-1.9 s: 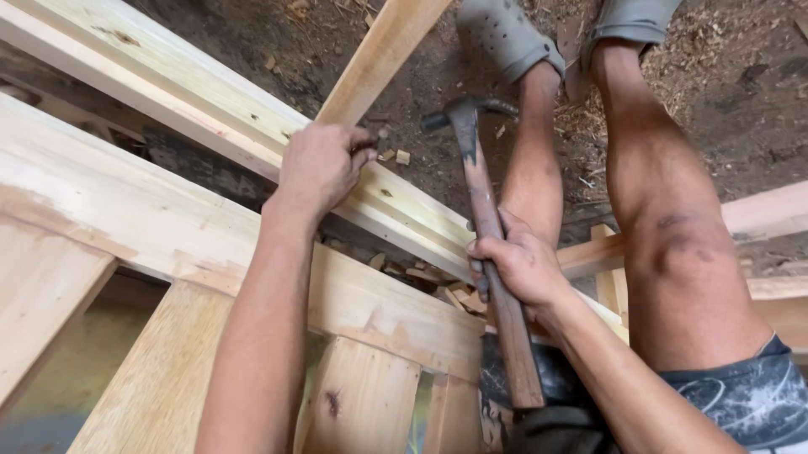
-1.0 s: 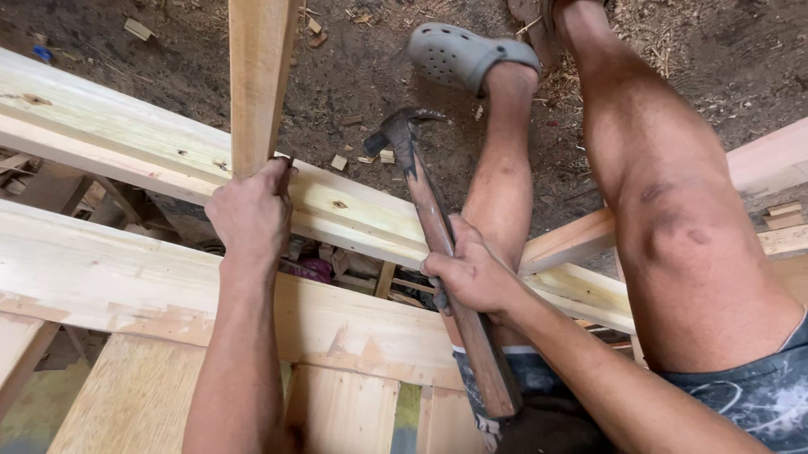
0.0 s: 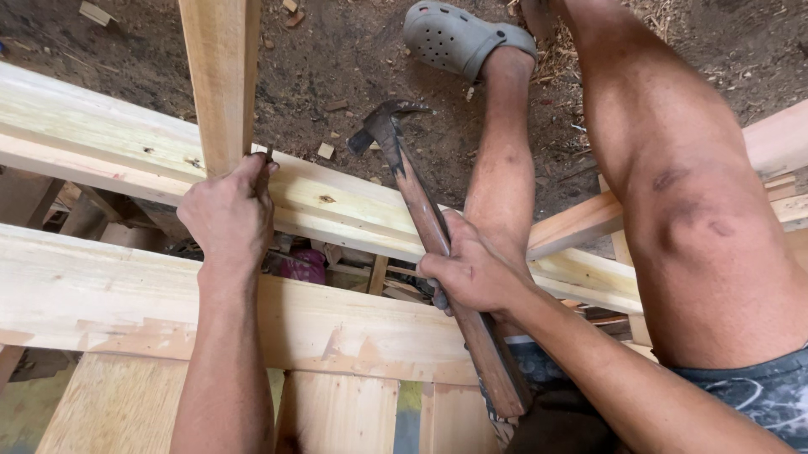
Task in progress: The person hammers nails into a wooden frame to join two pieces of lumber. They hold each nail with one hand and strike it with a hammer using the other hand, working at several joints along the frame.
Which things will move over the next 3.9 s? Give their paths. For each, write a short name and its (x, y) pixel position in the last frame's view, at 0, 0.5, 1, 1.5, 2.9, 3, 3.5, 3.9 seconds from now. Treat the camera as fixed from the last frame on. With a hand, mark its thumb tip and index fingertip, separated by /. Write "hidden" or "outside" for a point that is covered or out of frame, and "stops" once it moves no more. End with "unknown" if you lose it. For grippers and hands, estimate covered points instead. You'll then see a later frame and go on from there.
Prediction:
claw hammer with wooden handle: (423, 217) (449, 203) (432, 164) (353, 89) outside outside outside outside
long metal nail: (268, 156) (271, 134) (255, 108) (207, 60) outside outside outside outside
left hand: (272, 165)/(262, 170) (275, 141)/(264, 152) (252, 120)/(251, 125) (189, 103)/(199, 103) outside outside outside outside
right hand: (421, 264)/(424, 236) (448, 257)/(448, 224) (449, 244)/(463, 192) (380, 215)/(399, 156) (364, 188)/(397, 73) (379, 74)/outside outside outside

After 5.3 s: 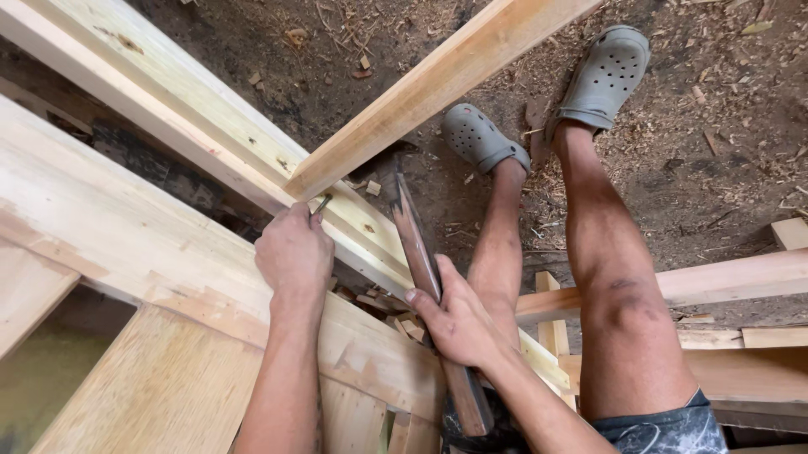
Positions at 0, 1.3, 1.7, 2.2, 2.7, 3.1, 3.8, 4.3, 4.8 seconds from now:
claw hammer with wooden handle: (417, 250) (453, 233) (408, 264) (490, 227) (459, 232) (477, 228) (475, 217) (568, 215) outside
long metal nail: (322, 204) (322, 200) (324, 198) (325, 197) (327, 195) (330, 192) (332, 188) (338, 200) (362, 194)
left hand: (318, 215)/(311, 212) (313, 211)/(309, 210) (313, 207)/(312, 208) (316, 205)/(311, 205) (315, 205)/(312, 202) (313, 203)/(316, 199) (325, 195)/(320, 197) (325, 202)/(315, 186) (336, 223)/(330, 194)
right hand: (415, 294)/(422, 270) (431, 274)/(441, 268) (396, 303)/(409, 289) (442, 268)/(438, 288) (435, 272)/(449, 265) (448, 264)/(471, 253) (468, 266)/(481, 257) (557, 241)/(555, 244) (797, 356)/(792, 335)

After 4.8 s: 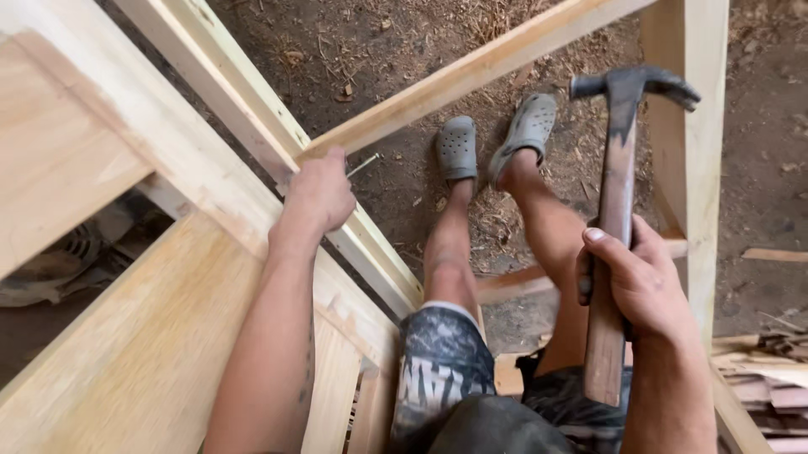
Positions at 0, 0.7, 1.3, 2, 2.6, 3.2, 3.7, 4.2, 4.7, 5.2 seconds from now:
claw hammer with wooden handle: (616, 202) outside outside (668, 340) (567, 351) (508, 341) (469, 354) (479, 344) (478, 346) (533, 326)
long metal nail: (362, 165) (412, 279) (405, 431) (454, 348) (430, 316) (421, 310) (423, 308) (426, 308) stops
left hand: (342, 182)/(337, 164) (409, 295)/(397, 285) outside (453, 358)/(445, 355) (429, 320)/(420, 322) (419, 315)/(413, 312) (415, 315)/(414, 311) (423, 311)/(418, 306) stops
right hand: (597, 233)/(597, 232) (776, 354)/(774, 346) (804, 415)/(793, 395) (664, 379)/(655, 357) (574, 395)/(566, 361) (512, 376)/(520, 333) (477, 379)/(479, 340) (479, 367)/(486, 332) (479, 369)/(486, 335) (523, 354)/(534, 317)

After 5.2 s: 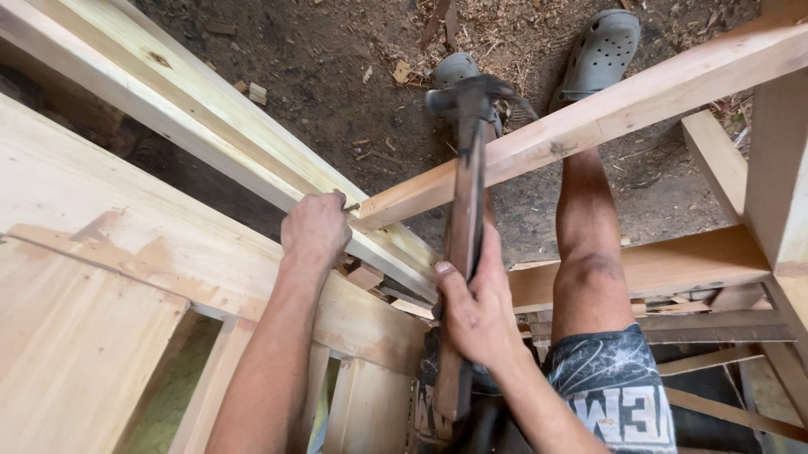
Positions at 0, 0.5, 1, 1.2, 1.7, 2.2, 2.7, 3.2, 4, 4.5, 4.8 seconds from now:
claw hammer with wooden handle: (465, 221) (466, 211) (471, 234) (517, 220) (487, 216) (486, 217) (473, 220) (455, 227) (464, 224) (497, 214) (484, 216)
long metal nail: (352, 208) (352, 213) (374, 131) hidden hidden hidden hidden hidden hidden hidden hidden
left hand: (336, 219)/(340, 210) (343, 214)/(341, 213) (353, 146)/(348, 155) (380, 166)/(379, 156) (372, 190)/(373, 179) stops
right hand: (445, 266)/(470, 206) (456, 267)/(472, 214) (464, 276)/(465, 228) (499, 268)/(506, 205) (479, 269)/(482, 215) (476, 263)/(488, 205) (462, 261)/(485, 212) (450, 263)/(471, 215) (457, 264)/(472, 213) (482, 259)/(491, 212) (479, 242)/(494, 183)

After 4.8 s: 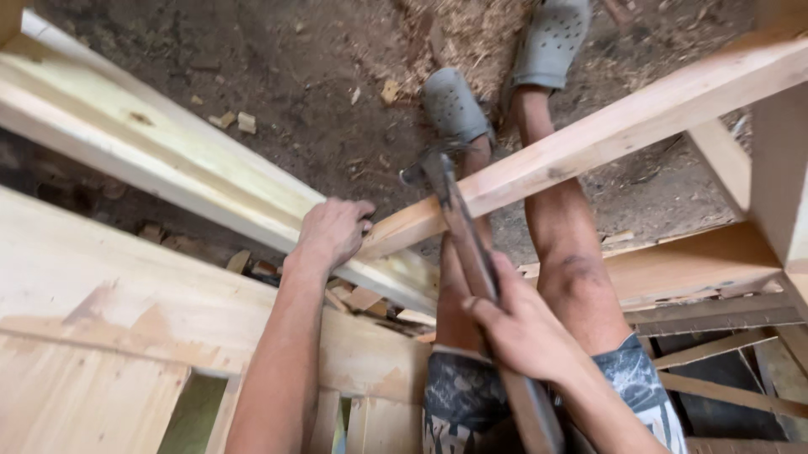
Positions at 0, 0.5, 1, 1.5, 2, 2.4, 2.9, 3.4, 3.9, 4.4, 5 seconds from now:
claw hammer with wooden handle: (475, 265) (519, 243) (493, 253) (496, 238) (520, 229) (516, 231) (521, 220) (468, 256) (519, 216) (453, 274) (481, 253)
right hand: (472, 289)/(481, 234) (513, 289)/(518, 248) (493, 293)/(493, 250) (493, 287)/(494, 252) (500, 280)/(511, 237) (503, 280)/(508, 244) (517, 288)/(524, 256) (473, 302)/(481, 263) (493, 280)/(509, 252) (457, 308)/(467, 264) (470, 299)/(488, 259)

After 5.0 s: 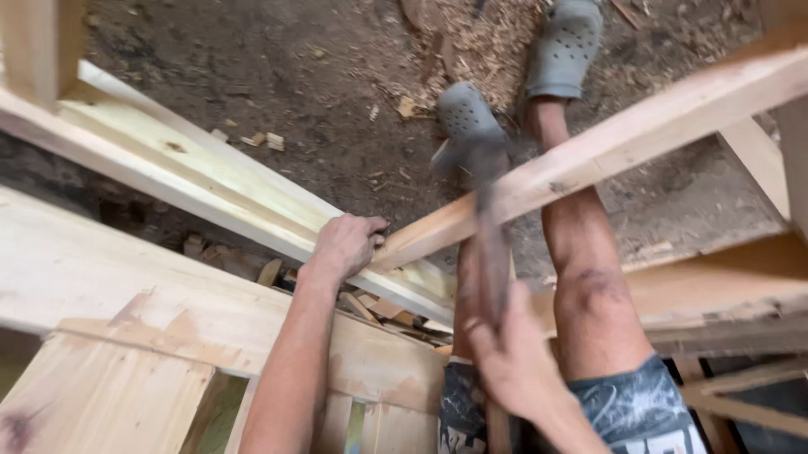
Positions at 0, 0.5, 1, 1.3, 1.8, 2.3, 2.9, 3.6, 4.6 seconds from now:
claw hammer with wooden handle: (491, 265) (508, 251) (500, 258) (461, 296) (499, 274) (522, 263) (643, 357) (555, 330) (479, 335)
long metal nail: (379, 236) (379, 234) (386, 232) (386, 232) (386, 232) (373, 207) (400, 279) stops
left hand: (381, 237)/(385, 228) (376, 228)/(376, 219) (385, 234)/(387, 229) (384, 236)/(387, 230) (379, 234)/(382, 226) (375, 214)/(375, 215) (386, 292)/(381, 288) (402, 301)/(393, 301) (391, 307)/(387, 294)
right hand: (481, 310)/(499, 271) (506, 315)/(514, 282) (497, 312)/(510, 291) (459, 315)/(477, 263) (485, 321)/(491, 280) (515, 326)/(521, 300) (641, 445)/(630, 368) (556, 372)/(554, 337) (473, 360)/(478, 330)

